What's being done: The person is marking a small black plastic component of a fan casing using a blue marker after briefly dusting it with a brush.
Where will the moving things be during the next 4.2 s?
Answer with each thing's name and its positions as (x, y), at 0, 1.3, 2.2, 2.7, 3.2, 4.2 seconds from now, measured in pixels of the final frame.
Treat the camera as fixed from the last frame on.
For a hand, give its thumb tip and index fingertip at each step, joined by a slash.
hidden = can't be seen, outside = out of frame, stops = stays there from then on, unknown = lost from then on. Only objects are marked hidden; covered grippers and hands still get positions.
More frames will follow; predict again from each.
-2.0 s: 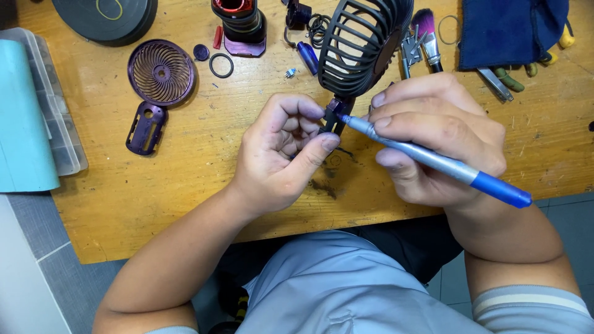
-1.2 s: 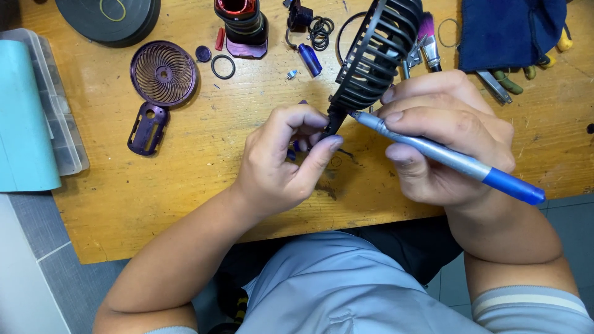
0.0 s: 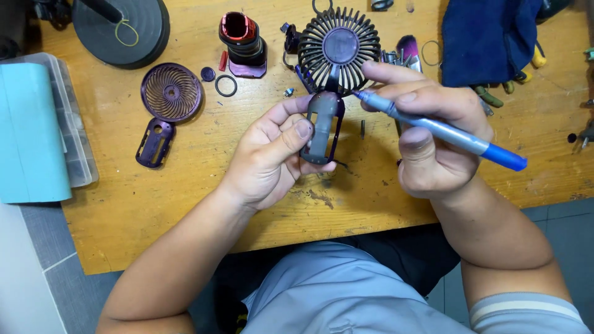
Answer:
blue and silver marker: (440, 130) (420, 151) (409, 152) (407, 153) (408, 154) (403, 157)
left hand: (308, 130)/(317, 103) (327, 147)/(313, 105) stops
right hand: (415, 133)/(404, 105) (375, 149)/(373, 125) (362, 150)/(359, 126) (360, 151)/(357, 128) stops

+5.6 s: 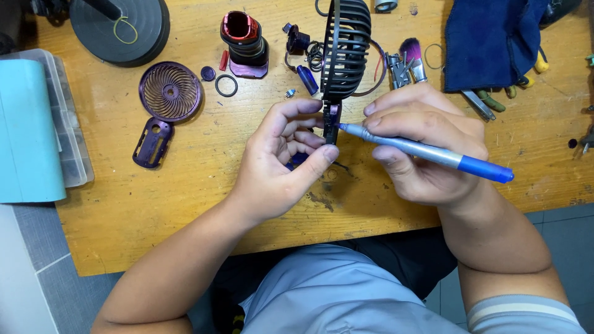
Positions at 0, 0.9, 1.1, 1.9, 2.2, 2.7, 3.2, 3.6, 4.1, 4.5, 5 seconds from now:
black and purple handheld fan casing: (339, 79) (336, 83) (335, 83) (342, 84) (340, 85) (341, 85) (341, 87) stops
blue and silver marker: (425, 151) (424, 155) (425, 153) (423, 159) (426, 158) (422, 157) (422, 157) (419, 162) (420, 161) (425, 155) (426, 154)
left hand: (333, 153)/(318, 108) (330, 155)/(319, 111) (329, 153)/(319, 112) (327, 153)/(326, 111) (324, 153)/(324, 112) stops
right hand: (377, 151)/(370, 126) (379, 153)/(369, 132) (381, 149)/(371, 127) (378, 157)/(369, 136) (381, 155)/(372, 131) (377, 154)/(370, 131) (379, 154)/(372, 131) (372, 160)/(364, 138) (372, 161)/(365, 138) (380, 152)/(373, 127) (378, 152)/(374, 128)

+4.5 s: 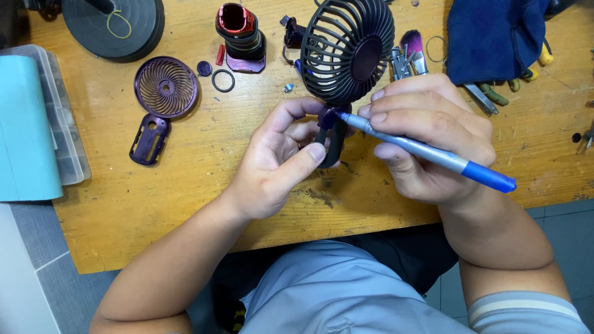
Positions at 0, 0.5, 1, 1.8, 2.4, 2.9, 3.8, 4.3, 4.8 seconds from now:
blue and silver marker: (426, 151) (427, 151) (424, 154) (422, 162) (429, 148) (431, 148) (420, 159) stops
right hand: (380, 148)/(373, 123) (377, 148)/(374, 124) (374, 154)/(369, 128) (372, 159)/(364, 137) (383, 144)/(377, 120) (386, 147)/(377, 120) (370, 159)/(361, 136) stops

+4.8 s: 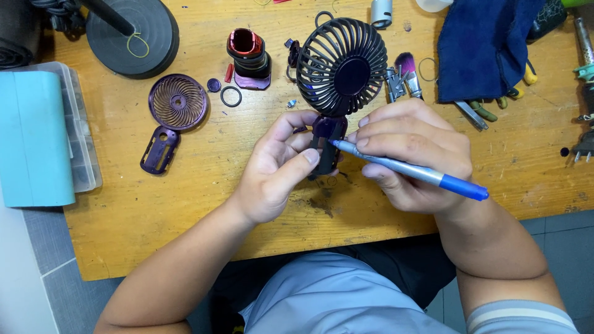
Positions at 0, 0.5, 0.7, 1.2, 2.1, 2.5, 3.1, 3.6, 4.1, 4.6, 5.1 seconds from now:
blue and silver marker: (409, 169) (413, 165) (418, 161) (417, 164) (425, 163) (419, 164) (427, 160) (424, 161) (422, 162) (415, 165) (415, 166)
right hand: (363, 169)/(357, 147) (369, 162)/(363, 143) (375, 158)/(368, 138) (371, 162)/(365, 142) (381, 160)/(372, 138) (370, 164)/(364, 142) (382, 157)/(374, 136) (380, 158)/(372, 137) (379, 160)/(372, 140) (367, 164)/(361, 142) (369, 164)/(363, 143)

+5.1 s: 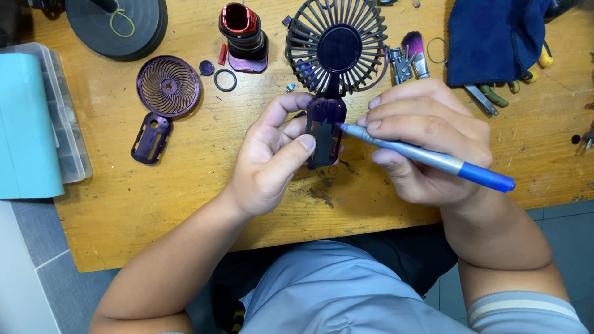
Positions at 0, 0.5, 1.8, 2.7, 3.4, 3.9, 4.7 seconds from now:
black and purple handheld fan casing: (333, 75) (330, 74) (328, 70) (325, 68) (322, 66) (317, 62) (307, 57)
blue and silver marker: (426, 156) (427, 157) (424, 164) (419, 169) (418, 171) stops
left hand: (311, 139)/(314, 105) (310, 139)/(314, 104) (308, 136)/(312, 101) (306, 135)/(309, 101) (305, 134)/(307, 99) (303, 132)/(305, 94) (301, 124)/(301, 89)
right hand: (375, 155)/(369, 131) (374, 154)/(369, 132) (374, 163)/(365, 143) (364, 168)/(357, 151) (364, 171)/(356, 148) stops

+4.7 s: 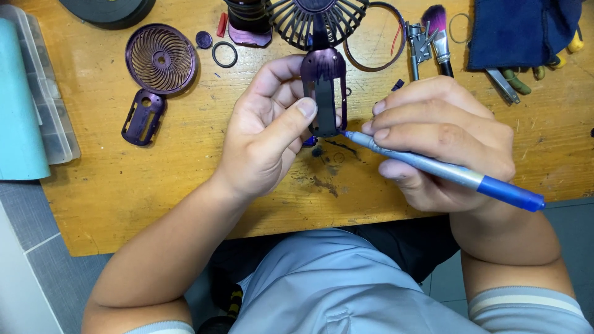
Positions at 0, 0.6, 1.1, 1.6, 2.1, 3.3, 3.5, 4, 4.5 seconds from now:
black and purple handheld fan casing: (320, 29) (317, 26) (315, 26) (317, 28) (315, 31) (330, 52) (332, 53) (334, 57) (338, 62)
blue and silver marker: (442, 169) (441, 168) (440, 169) (440, 169) (477, 160) (444, 155) (442, 154) (449, 155) (458, 156)
left hand: (310, 106)/(311, 67) (307, 102)/(308, 64) (307, 101)/(309, 63) (307, 102)/(310, 64) (303, 97)/(317, 63) (312, 115)/(332, 81) (313, 116)/(332, 83) (314, 117)/(330, 86) (315, 121)/(331, 87)
right hand: (385, 167)/(377, 138) (384, 167)/(374, 136) (382, 167)/(374, 140) (380, 167)/(374, 136) (418, 160)/(404, 132) (393, 152)/(388, 122) (390, 151)/(385, 121) (394, 149)/(388, 119) (400, 148)/(395, 118)

